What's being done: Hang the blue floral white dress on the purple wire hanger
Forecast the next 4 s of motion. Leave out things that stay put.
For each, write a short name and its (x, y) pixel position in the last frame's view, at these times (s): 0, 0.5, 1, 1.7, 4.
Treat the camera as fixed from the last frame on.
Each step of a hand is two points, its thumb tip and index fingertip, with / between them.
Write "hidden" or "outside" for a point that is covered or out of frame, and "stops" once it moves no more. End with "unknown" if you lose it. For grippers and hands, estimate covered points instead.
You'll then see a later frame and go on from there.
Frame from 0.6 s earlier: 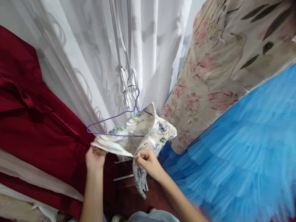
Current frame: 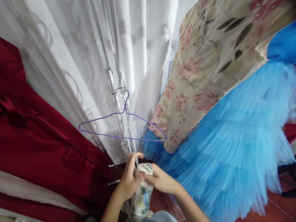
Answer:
blue floral white dress: (142, 192) (151, 163) (133, 161) (122, 148) (126, 161)
left hand: (145, 173)/(144, 159) (129, 166)/(131, 172) (109, 162)/(109, 166) (94, 121)/(92, 107) (104, 176)/(114, 164)
right hand: (139, 176)/(140, 183) (153, 116)/(153, 117) (141, 120)/(139, 118) (145, 123)/(141, 114) (136, 165)/(138, 170)

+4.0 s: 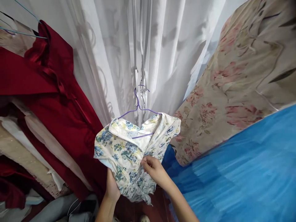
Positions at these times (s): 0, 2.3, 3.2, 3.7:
blue floral white dress: (133, 154) (135, 152) (157, 159) (133, 143)
purple wire hanger: (138, 115) (131, 114) stops
left hand: (112, 160)/(123, 154) (111, 136)/(113, 138) (140, 157)/(136, 159) (93, 128)/(93, 128)
right hand: (142, 161)/(143, 167) (133, 156)/(134, 154) (171, 114)/(171, 115) (157, 121)/(152, 116)

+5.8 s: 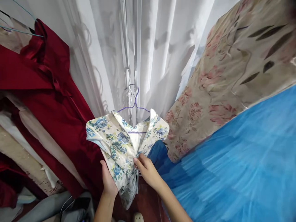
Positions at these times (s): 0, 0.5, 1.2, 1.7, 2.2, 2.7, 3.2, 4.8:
blue floral white dress: (127, 151) (132, 143) (129, 143) (125, 136) (141, 145) (144, 178) (152, 173) (130, 162)
purple wire hanger: (135, 113) (131, 112) (131, 112) (131, 112) (131, 112) (131, 112) (131, 112) (123, 122)
right hand: (135, 159)/(137, 166) (134, 158)/(132, 167) (132, 120)/(128, 126) (129, 138)/(127, 145) (142, 152)/(142, 159) (140, 166)/(137, 161) (167, 142)/(160, 142) (193, 172)/(163, 167)

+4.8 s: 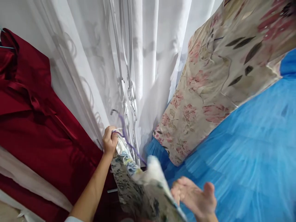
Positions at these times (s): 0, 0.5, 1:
blue floral white dress: (141, 185) (137, 177) (134, 170)
purple wire hanger: (127, 141) (130, 132) (132, 127)
right hand: (209, 182)/(178, 183) (181, 193)/(161, 196) (144, 173)/(145, 178)

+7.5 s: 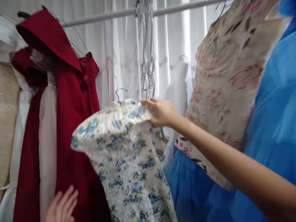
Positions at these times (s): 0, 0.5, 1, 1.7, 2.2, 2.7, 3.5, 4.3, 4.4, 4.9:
blue floral white dress: (129, 160) (145, 218) (148, 209) (152, 211) (155, 207) (152, 198) outside outside outside outside
purple wire hanger: (119, 102) (143, 169) (145, 158) (151, 162) (148, 169) stops
left hand: (66, 189)/(55, 173) (115, 194)/(115, 193) (115, 177)/(113, 174) (124, 175)/(125, 171) (148, 171)/(150, 170) (140, 160)/(142, 159) outside outside outside (107, 185)/(110, 188)
right hand: (149, 119)/(143, 104) (183, 197)/(166, 172) (178, 184)/(165, 161) (187, 195)/(177, 171) (153, 179)/(151, 181) (153, 188)/(158, 200) outside (200, 197)/(205, 202) (192, 182)/(194, 185) (167, 182)/(162, 175)

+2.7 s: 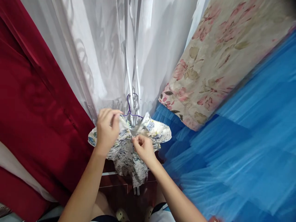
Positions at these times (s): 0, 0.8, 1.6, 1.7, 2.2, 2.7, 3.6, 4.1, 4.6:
blue floral white dress: (130, 148) (146, 171) (160, 184) (156, 172) (130, 160) (132, 158) (140, 166) (115, 189) (140, 171)
purple wire hanger: (130, 117) (130, 117) (130, 117) (130, 117) (130, 117) (130, 117) (108, 137) (131, 151) (140, 123)
left hand: (117, 116)/(121, 115) (132, 163)/(133, 166) (138, 181)/(135, 185) (129, 179)/(125, 179) (88, 141)/(92, 142) (104, 118)/(106, 113) (100, 133)/(101, 131) (166, 150)/(165, 148) (91, 161)/(106, 146)
right hand: (133, 139)/(137, 147) (150, 172)/(150, 176) (175, 140)/(177, 142) (170, 129)/(171, 131) (147, 132)/(142, 127) (154, 129)/(152, 128) (148, 142)/(142, 149) (167, 162)/(163, 168) (180, 130)/(177, 136)

